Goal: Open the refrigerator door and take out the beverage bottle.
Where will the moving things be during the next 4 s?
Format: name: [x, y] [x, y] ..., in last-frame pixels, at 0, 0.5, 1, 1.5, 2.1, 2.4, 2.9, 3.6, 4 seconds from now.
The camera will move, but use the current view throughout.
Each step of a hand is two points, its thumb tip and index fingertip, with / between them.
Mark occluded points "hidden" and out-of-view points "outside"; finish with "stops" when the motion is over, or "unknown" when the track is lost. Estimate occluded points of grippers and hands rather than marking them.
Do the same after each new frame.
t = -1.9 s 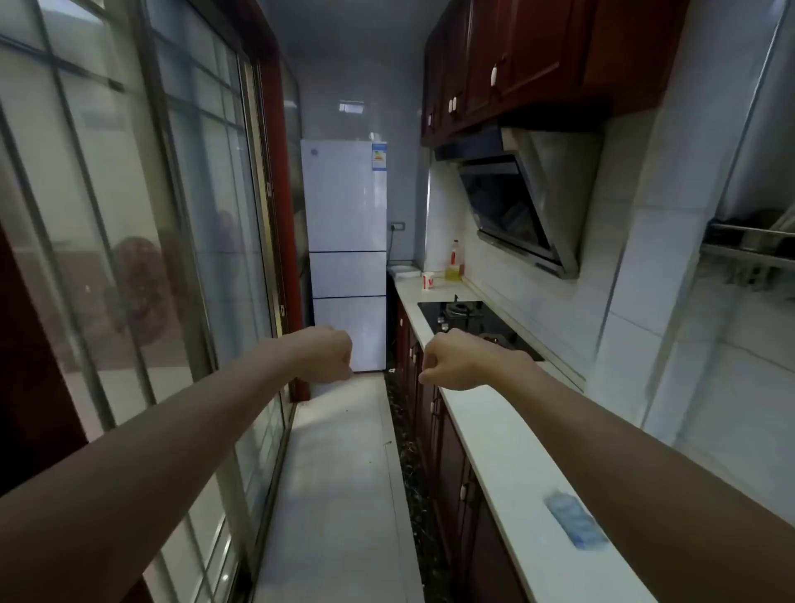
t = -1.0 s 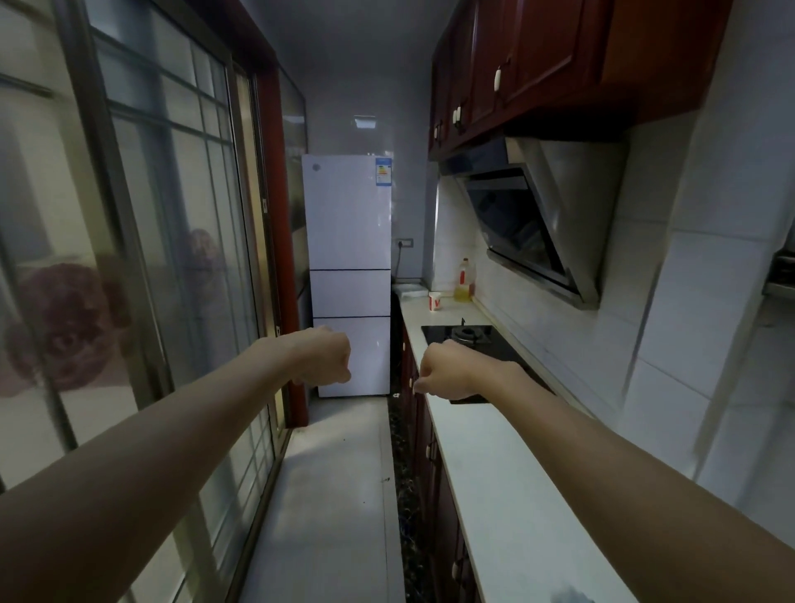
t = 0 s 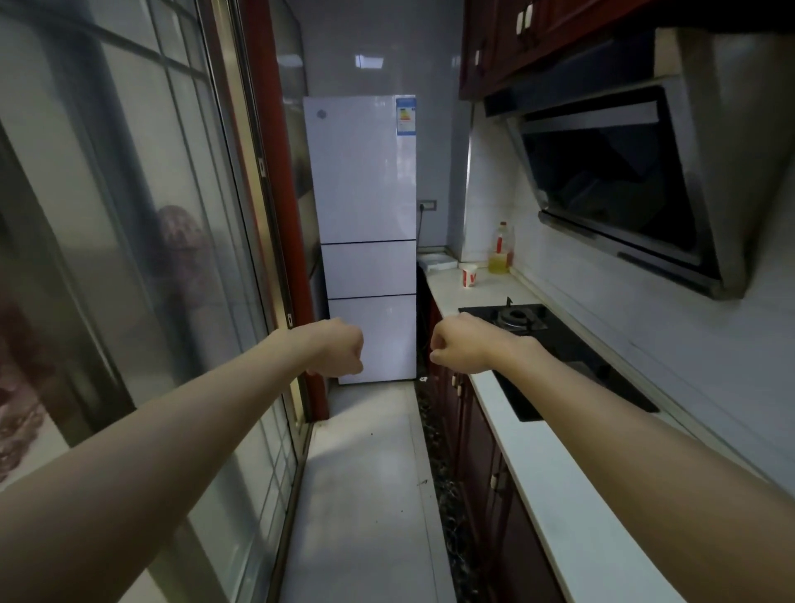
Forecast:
left hand: [360, 364]/[345, 369] [381, 302]/[368, 309] [358, 277]/[349, 283] [333, 256]/[327, 261] [354, 237]/[347, 241] [346, 234]/[339, 238] [333, 231]/[328, 229] [326, 224]/[324, 227] [327, 229]/[328, 230]
right hand: [437, 351]/[446, 355] [449, 298]/[459, 300] [410, 277]/[419, 275] [380, 255]/[384, 254] [385, 238]/[389, 242] [377, 235]/[379, 239] [357, 226]/[361, 228] [346, 215]/[348, 214] [328, 212]/[329, 215]

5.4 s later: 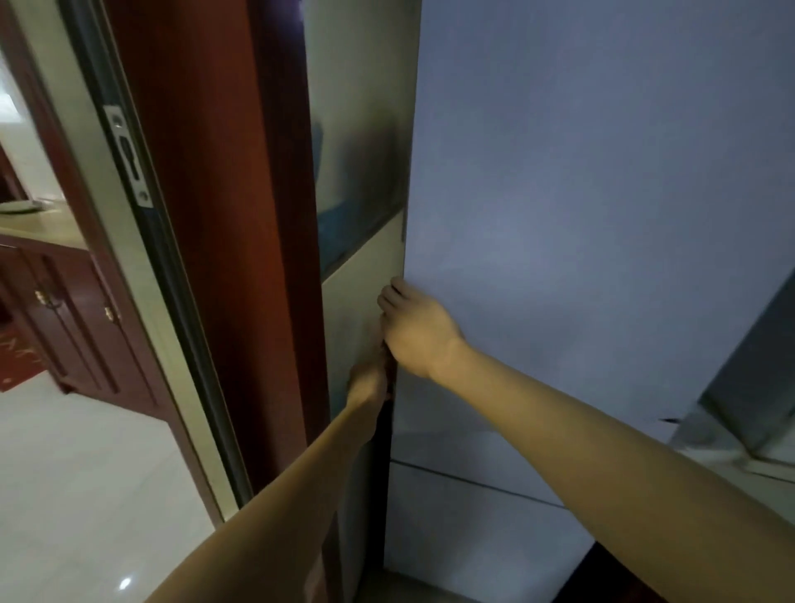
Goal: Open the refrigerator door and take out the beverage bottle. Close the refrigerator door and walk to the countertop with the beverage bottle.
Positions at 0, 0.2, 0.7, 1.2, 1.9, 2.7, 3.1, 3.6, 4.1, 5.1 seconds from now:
white upper refrigerator door: [590, 205] [635, 232] [717, 264] outside outside outside outside outside outside outside
large green beverage bottle: hidden hidden [494, 413] [494, 413] [494, 413] outside outside outside outside outside
green bottle cap: hidden hidden hidden [629, 420] [629, 420] outside outside outside outside hidden
left hand: [390, 353]/[401, 361] [401, 409]/[408, 428] [467, 512]/[483, 535] outside outside outside/[793, 499] outside outside outside outside
right hand: [389, 326]/[397, 320] [402, 374]/[413, 354] [508, 496]/[527, 488] outside outside outside outside outside outside unknown

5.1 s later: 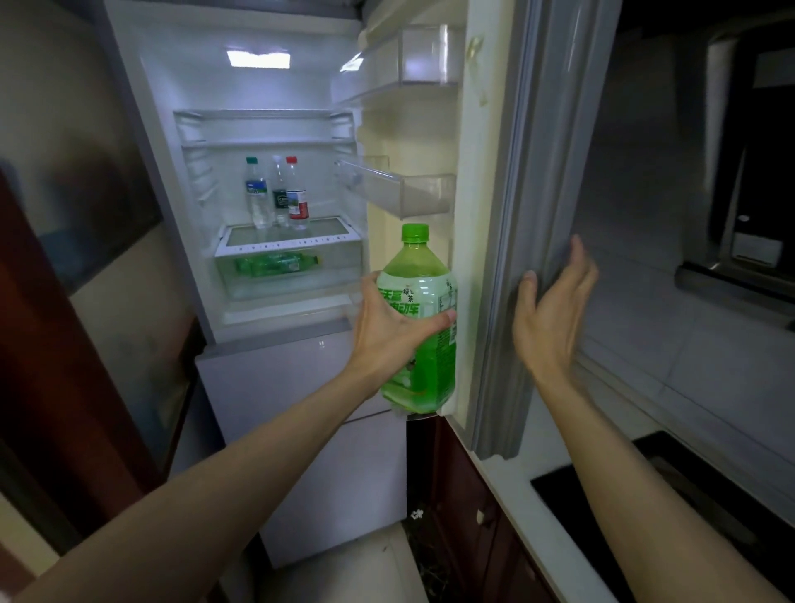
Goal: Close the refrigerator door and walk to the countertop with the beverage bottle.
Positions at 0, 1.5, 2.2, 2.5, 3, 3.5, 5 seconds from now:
white upper refrigerator door: [491, 224] [297, 208] [272, 197] [279, 206] [281, 214] [290, 214] [396, 271]
large green beverage bottle: [417, 323] [176, 376] [150, 354] [180, 327] [191, 315] [207, 309] [455, 292]
green bottle cap: [415, 233] [143, 301] [128, 291] [158, 273] [171, 265] [192, 261] [466, 257]
left hand: [453, 318]/[393, 278] [214, 355]/[138, 342] [186, 342]/[130, 332] [207, 320]/[157, 305] [215, 306]/[166, 297] [223, 310]/[214, 310] [475, 312]/[455, 286]
right hand: [531, 273]/[578, 236] [186, 284]/[223, 272] [211, 276]/[210, 268] [237, 276]/[231, 269] [246, 278]/[232, 267] [251, 285]/[241, 270] [514, 344]/[525, 333]

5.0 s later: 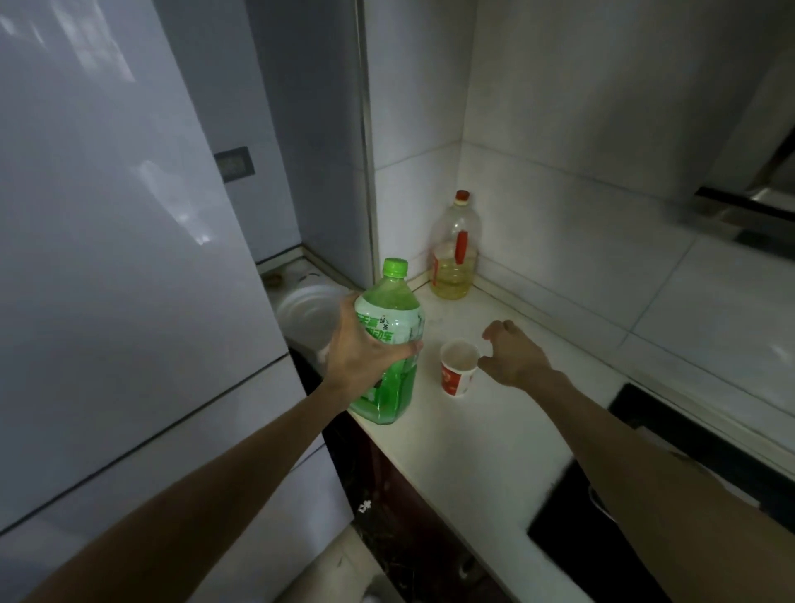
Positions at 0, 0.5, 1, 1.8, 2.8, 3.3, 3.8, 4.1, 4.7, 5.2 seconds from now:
large green beverage bottle: [386, 344] [393, 338] [401, 340] [468, 336] outside outside hidden hidden hidden hidden
green bottle cap: [395, 267] [406, 288] [415, 296] [495, 289] outside hidden hidden hidden hidden hidden
red and white paper cup: [458, 368] [455, 361] [456, 363] [517, 366] outside hidden hidden hidden hidden hidden
left hand: [423, 348]/[371, 297] [417, 345]/[387, 306] [422, 349]/[397, 312] [491, 351]/[469, 301] outside unknown
right hand: [479, 360]/[487, 334] [440, 372]/[473, 344] [441, 370]/[473, 340] [496, 373]/[543, 341] outside unknown

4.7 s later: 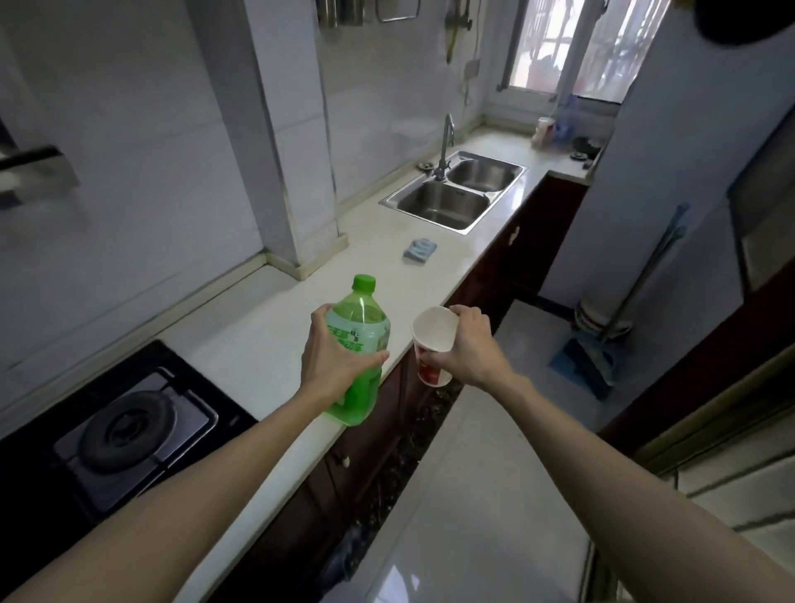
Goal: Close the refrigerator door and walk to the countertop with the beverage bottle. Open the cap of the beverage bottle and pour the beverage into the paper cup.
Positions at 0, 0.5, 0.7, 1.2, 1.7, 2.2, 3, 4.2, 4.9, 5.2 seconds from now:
large green beverage bottle: [355, 352] [357, 301] [352, 276] [332, 264] [332, 269] [325, 270] [330, 231] [329, 199] [335, 199] [345, 193]
green bottle cap: [364, 283] [357, 247] [349, 227] [317, 222] [305, 234] [302, 237] [316, 184] hidden hidden hidden
red and white paper cup: [435, 344] [414, 291] [397, 266] [367, 250] [360, 254] [365, 263] stops
left hand: [389, 352]/[337, 306] [385, 297]/[340, 269] [378, 272]/[334, 250] [354, 257]/[307, 246] [351, 258]/[302, 257] [345, 262]/[297, 258] [352, 226]/[307, 213] [349, 198]/[318, 188] [356, 193]/[319, 184] [358, 181]/[340, 181]
right hand: [420, 351]/[453, 306] [404, 297]/[425, 261] [388, 274]/[405, 243] [361, 263]/[366, 234] [358, 269]/[352, 243] [363, 278]/[362, 251] [311, 170]/[336, 193] [307, 130]/[325, 140] [324, 129]/[352, 136] [324, 119]/[351, 125]

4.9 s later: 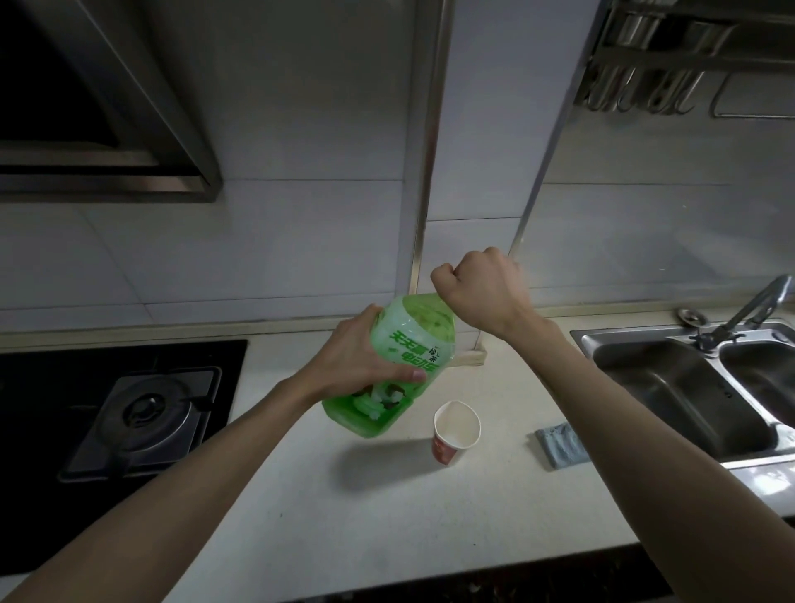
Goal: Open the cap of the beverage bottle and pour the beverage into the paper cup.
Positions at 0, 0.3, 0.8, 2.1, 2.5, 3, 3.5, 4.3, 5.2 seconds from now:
large green beverage bottle: [395, 363] [385, 380] [378, 363] [348, 383] [340, 388] [348, 385] [375, 399] [419, 442] [397, 451]
green bottle cap: hidden hidden hidden [400, 310] [392, 311] [399, 311] [428, 333] [492, 371] [495, 403]
left hand: [424, 377]/[399, 325] [407, 381]/[408, 349] [420, 372]/[380, 316] [381, 400]/[348, 337] [373, 403]/[341, 341] [380, 400]/[351, 343] [403, 417]/[379, 357] [452, 452]/[415, 408] [432, 467]/[397, 418]
right hand: [446, 261]/[475, 294] [429, 258]/[466, 287] [432, 255]/[449, 275] [384, 286]/[397, 285] [385, 315]/[375, 299] [395, 317]/[387, 306] [432, 341]/[422, 321] [492, 379]/[487, 369] [492, 406]/[490, 402]

